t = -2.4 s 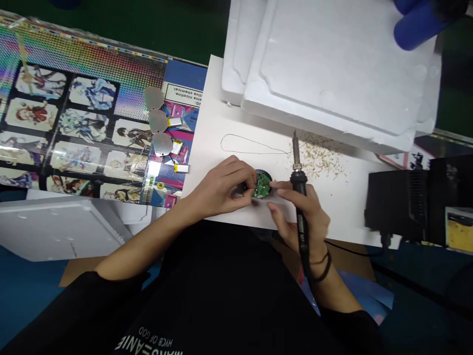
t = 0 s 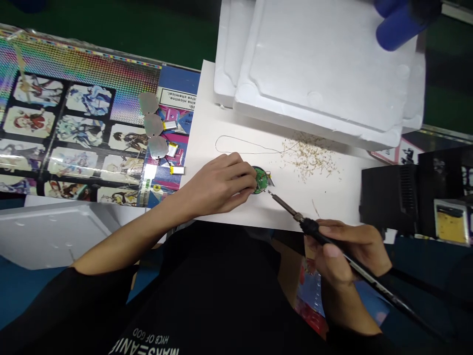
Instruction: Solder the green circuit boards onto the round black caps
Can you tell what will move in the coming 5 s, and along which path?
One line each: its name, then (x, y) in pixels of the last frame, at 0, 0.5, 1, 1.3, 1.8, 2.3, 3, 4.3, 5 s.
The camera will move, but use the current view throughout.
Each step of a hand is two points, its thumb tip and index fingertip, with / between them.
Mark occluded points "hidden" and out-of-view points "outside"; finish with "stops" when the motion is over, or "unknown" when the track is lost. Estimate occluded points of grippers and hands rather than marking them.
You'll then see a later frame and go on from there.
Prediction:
black soldering iron: (319, 236) (332, 197) (313, 192) (316, 193) (314, 196) (328, 197) (328, 202) (302, 191) (291, 198)
round black cap with blue body: (258, 175) (257, 176) (222, 131) (132, 15) outside stops
green circuit board: (261, 180) (260, 178) (220, 126) outside outside stops
round black cap with blue body: (405, 24) (405, 24) (405, 24) (405, 24) (405, 24) (412, 16) (240, 184) stops
green circuit board: hidden hidden hidden hidden hidden hidden hidden (236, 170) (249, 186)
left hand: (253, 187)/(254, 189) (251, 197)/(254, 188) (216, 155)/(208, 140) (145, 41)/(108, 18) outside (401, 34)/(411, 16) (218, 185)/(220, 169) (235, 150)/(224, 170) (264, 161)/(257, 148)
right hand: (319, 237)/(320, 228) (328, 196)/(335, 193) (303, 191)/(308, 183) (308, 192)/(311, 186) (312, 196)/(312, 190) (323, 197)/(326, 191) (316, 201)/(307, 193) (254, 196)/(281, 182) (246, 199)/(273, 193)

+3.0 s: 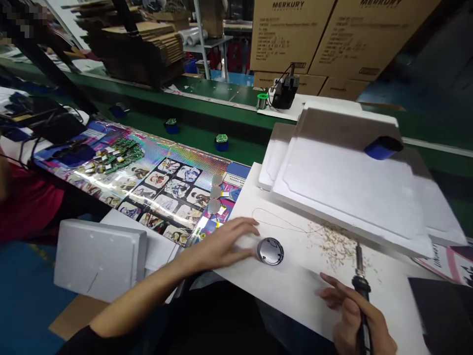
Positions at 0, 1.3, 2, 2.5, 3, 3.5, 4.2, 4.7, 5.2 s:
black soldering iron: (361, 301) (324, 272) (316, 277) (335, 288) (321, 275) (333, 279) (332, 283) (319, 274) (293, 260)
green circuit board: hidden (270, 238) (278, 254) (290, 252) (287, 251) (295, 257) (297, 260) (289, 257) (270, 251)
left hand: (252, 246)/(255, 234) (272, 224)/(260, 235) (292, 237)/(287, 225) (296, 234)/(287, 226) (289, 252)/(295, 236) (275, 239)/(278, 220) (270, 263)/(284, 235) (267, 248)/(269, 248) (269, 244)/(268, 244)
right hand: (346, 294)/(336, 283) (282, 266)/(304, 257) (274, 267)/(298, 265) (281, 266)/(316, 275) (276, 264)/(304, 261) (287, 267)/(317, 259) (291, 272)/(316, 262) (285, 269)/(302, 254) (271, 262)/(277, 249)

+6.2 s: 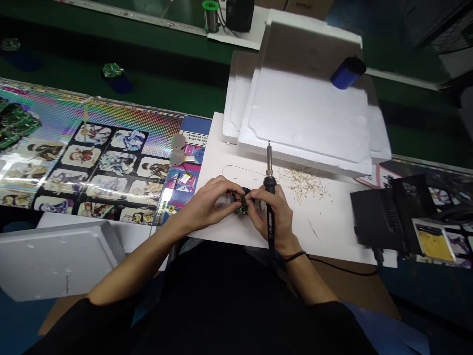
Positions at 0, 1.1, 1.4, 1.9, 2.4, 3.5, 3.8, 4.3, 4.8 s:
black soldering iron: (270, 199) (269, 204) (299, 212) (312, 213) (294, 222) (290, 225) (292, 220) (292, 215) (317, 216)
left hand: (240, 203)/(245, 196) (242, 203)/(243, 204) (239, 205)/(241, 209) (235, 205)/(236, 210) stops
right hand: (250, 200)/(251, 195) (250, 206)/(252, 201) (297, 222)/(298, 197) (305, 209)/(304, 206) (282, 219)/(282, 215) (277, 221)/(278, 220) (279, 217)/(280, 216) (280, 214)/(280, 213) (309, 214)/(314, 206)

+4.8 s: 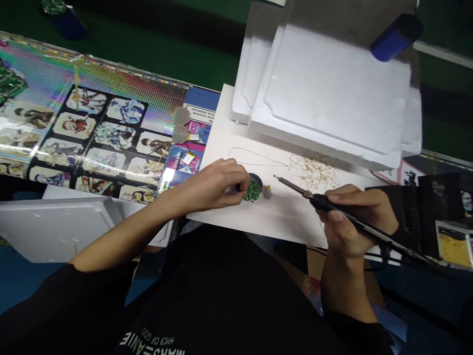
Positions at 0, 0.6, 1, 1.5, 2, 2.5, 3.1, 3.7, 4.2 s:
black soldering iron: (336, 210) (281, 200) (284, 196) (284, 200) (295, 206) (306, 243) (295, 241) (294, 237) (309, 244)
left hand: (242, 191)/(243, 197) (245, 193)/(244, 195) (250, 190)/(253, 191) stops
right hand: (328, 207)/(333, 199) (252, 205)/(260, 196) (259, 199)/(263, 190) (256, 202)/(263, 195) (273, 210)/(276, 201) (298, 239)/(303, 229) (287, 236)/(287, 231) (288, 235)/(288, 230) (300, 240)/(300, 233)

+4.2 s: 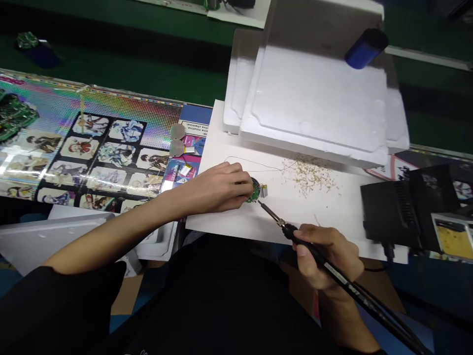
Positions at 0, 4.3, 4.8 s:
black soldering iron: (305, 246) (317, 205) hidden
round black cap with blue body: (253, 187) (186, 57) (186, 57)
green circuit board: (254, 193) (190, 48) (190, 48)
left hand: (246, 196)/(246, 198) (150, 154)/(154, 181) (350, 70)/(356, 42)
right hand: (296, 242)/(295, 235) (312, 204)/(306, 195) unknown

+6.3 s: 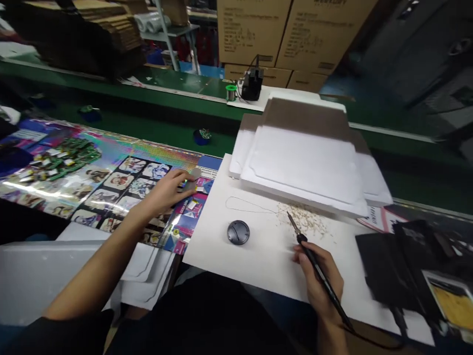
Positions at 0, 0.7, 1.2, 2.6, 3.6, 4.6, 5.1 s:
black soldering iron: (309, 254) (302, 253) (305, 256) (281, 228) (285, 239) (281, 240) (267, 241)
green circuit board: hidden hidden (189, 176) (255, 204) (253, 236) (258, 231) (246, 235)
left hand: (198, 188)/(194, 181) (188, 189)/(194, 182) (189, 171)/(187, 175) (256, 201)/(249, 196) (261, 228)/(257, 212) (246, 235)/(246, 225) (243, 229)/(239, 228)
right hand: (300, 254)/(302, 244) (293, 251)/(296, 242) (296, 252)/(299, 244) (249, 226)/(263, 221) (250, 252)/(265, 239) (257, 243)/(263, 231) (244, 245)/(249, 235)

